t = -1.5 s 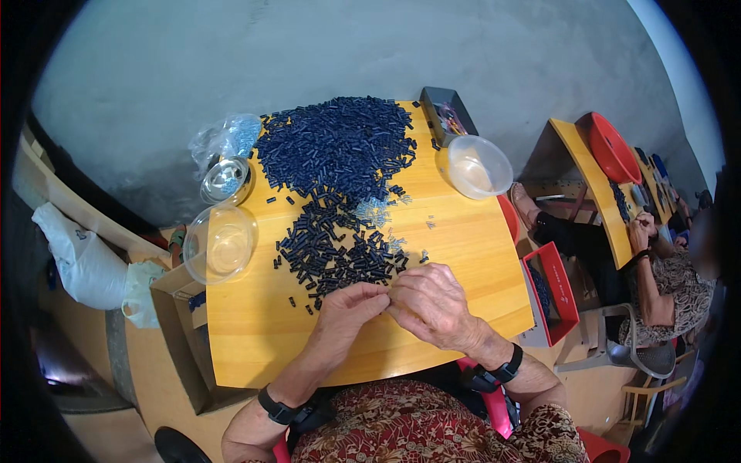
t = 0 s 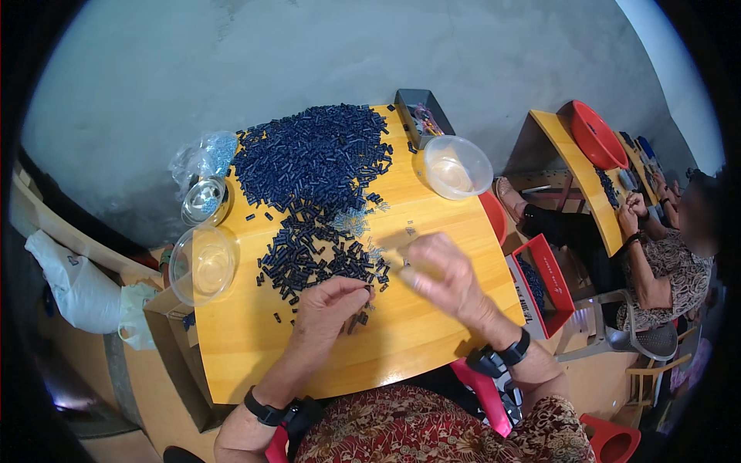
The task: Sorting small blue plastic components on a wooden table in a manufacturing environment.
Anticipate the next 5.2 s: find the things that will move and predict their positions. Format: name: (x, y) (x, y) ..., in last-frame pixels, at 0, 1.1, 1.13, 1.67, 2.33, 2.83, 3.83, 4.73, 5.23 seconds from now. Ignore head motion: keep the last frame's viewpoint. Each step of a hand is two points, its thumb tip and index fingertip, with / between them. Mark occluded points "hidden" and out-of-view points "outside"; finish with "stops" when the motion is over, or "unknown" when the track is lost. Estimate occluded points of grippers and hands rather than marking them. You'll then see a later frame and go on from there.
small dark blue plastic component: (368, 288) (346, 242) (346, 243) (339, 248) (344, 254) (348, 257) (375, 272) stops
left hand: (363, 294)/(369, 290) (344, 250)/(348, 246) (343, 249)/(347, 244) (335, 253)/(341, 250) unknown
right hand: (405, 276)/(406, 255) (425, 220)/(429, 221) (426, 221)/(430, 222) (421, 236)/(421, 233) (418, 240)/(421, 237) (415, 240)/(419, 237) (385, 269)/(382, 261) (381, 276)/(374, 267) (383, 279)/(382, 272)

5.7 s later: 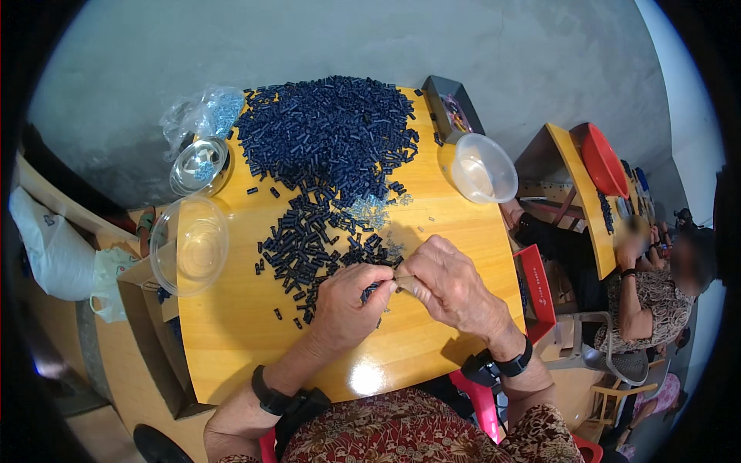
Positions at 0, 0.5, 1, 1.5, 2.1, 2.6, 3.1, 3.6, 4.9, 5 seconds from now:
small dark blue plastic component: (394, 275) (394, 272) (392, 272) (394, 278) (390, 275) (387, 272) hidden hidden (343, 240) (345, 241)
thin metal pin: hidden (404, 269) (405, 272) hidden hidden hidden hidden hidden (403, 195) (413, 189)
left hand: (388, 287)/(387, 275) (391, 284)/(390, 275) (389, 283)/(388, 273) (391, 287)/(390, 277) (387, 279)/(392, 273) (384, 281)/(388, 277) (385, 282)/(390, 276) (386, 284)/(391, 276) (341, 246)/(344, 237) (342, 248)/(345, 239)
right hand: (403, 285)/(406, 275) (401, 275)/(407, 272) (398, 277)/(403, 271) (398, 289)/(397, 274) (392, 285)/(398, 272) (388, 290)/(396, 273) (389, 289)/(398, 274) (388, 288)/(397, 271) (410, 202)/(410, 196) (414, 192)/(414, 188)

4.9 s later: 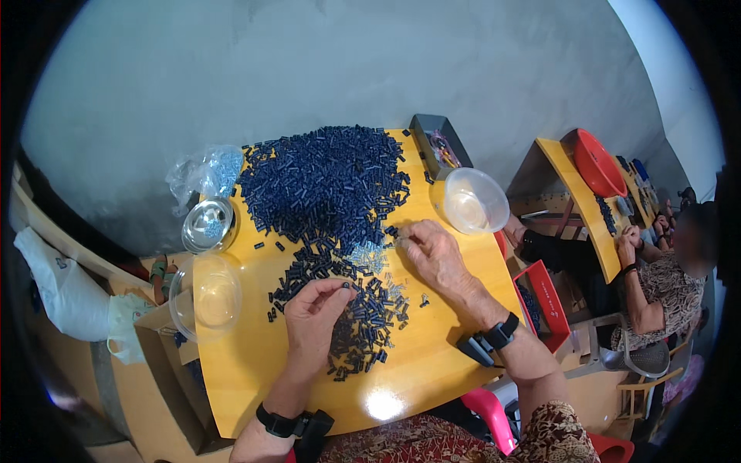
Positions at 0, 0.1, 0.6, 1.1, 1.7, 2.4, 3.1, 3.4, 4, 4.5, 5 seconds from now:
small dark blue plastic component: (346, 286) (348, 287) (348, 288) (350, 288) (349, 283) (355, 284) (359, 287) (362, 288) (369, 291) (370, 292) (374, 294)
left hand: (345, 292)/(347, 284) (347, 293)/(349, 285) (348, 295)/(347, 286) (352, 295)/(349, 286) (350, 290)/(352, 282) (355, 292)/(356, 286) (359, 296)/(356, 287) (360, 297)/(359, 287) (365, 300)/(363, 289) (367, 301)/(364, 290) (367, 301)/(370, 294)
right hand: (407, 243)/(407, 238) (410, 233)/(410, 230) (403, 232)/(404, 232) (397, 235)/(397, 231) (374, 292)/(380, 282) (369, 292)/(370, 286) (369, 299)/(374, 292) (372, 301)/(375, 292) (377, 297)/(383, 290) (379, 303)/(380, 295) (389, 291)/(387, 284)

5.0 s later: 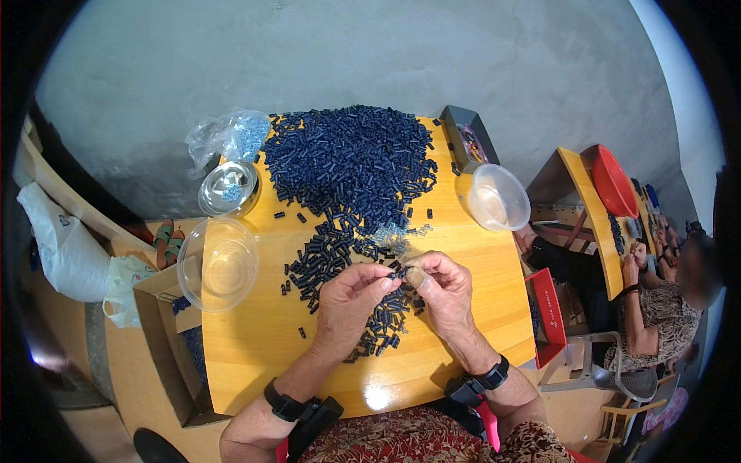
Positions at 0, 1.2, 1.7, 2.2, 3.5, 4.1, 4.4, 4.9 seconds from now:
left hand: (386, 282)/(389, 275) (389, 286)/(390, 275) (388, 286)/(391, 277) (391, 291)/(395, 281) (387, 279)/(397, 279) (392, 288)/(403, 288) (398, 289)/(408, 290) (397, 293)/(404, 291)
right hand: (409, 274)/(408, 266) (408, 284)/(414, 275) (408, 284)/(416, 276) (411, 289)/(416, 281) (400, 294)/(407, 275) (398, 297)/(406, 275) (402, 297)/(411, 283) (405, 303)/(410, 282)

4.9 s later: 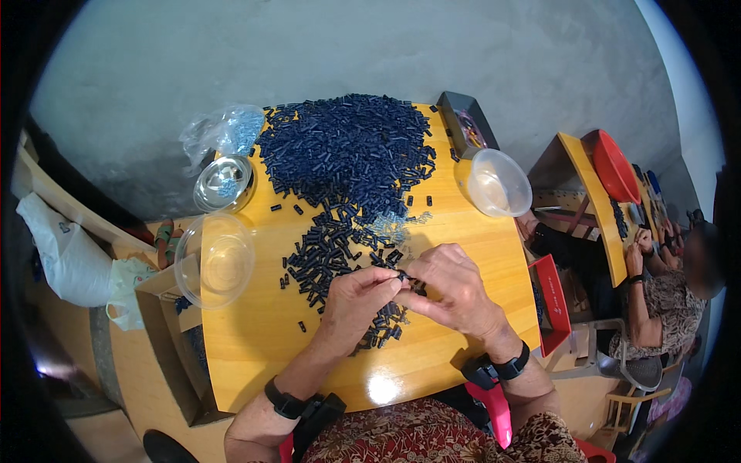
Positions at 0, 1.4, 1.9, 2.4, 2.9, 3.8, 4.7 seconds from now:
left hand: (397, 284)/(404, 281) (397, 282)/(410, 283) (398, 286)/(407, 286) (380, 264)/(391, 262) (377, 282)/(401, 265) (347, 263)/(375, 289) (398, 278)/(405, 284)
right hand: (405, 293)/(410, 272) (402, 292)/(408, 268) (398, 295)/(421, 285) (400, 290)/(421, 276) (363, 316)/(372, 295) (352, 315)/(353, 291) (401, 292)/(424, 281)

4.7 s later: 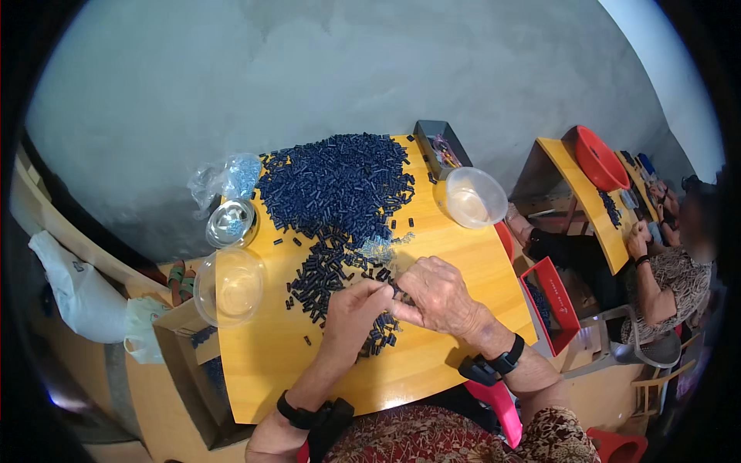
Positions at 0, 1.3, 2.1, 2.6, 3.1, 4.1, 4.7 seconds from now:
left hand: (385, 291)/(393, 296) (166, 359)/(160, 346) (365, 363)/(347, 318) (370, 357)/(354, 315) (363, 351)/(350, 317) (402, 339)/(403, 331) (404, 353)/(406, 347)
right hand: (389, 303)/(408, 291) (415, 326)/(415, 321) (442, 307)/(444, 298) (418, 223)/(416, 217) (419, 228)/(420, 225) (416, 346)/(413, 330) (415, 358)/(413, 344)

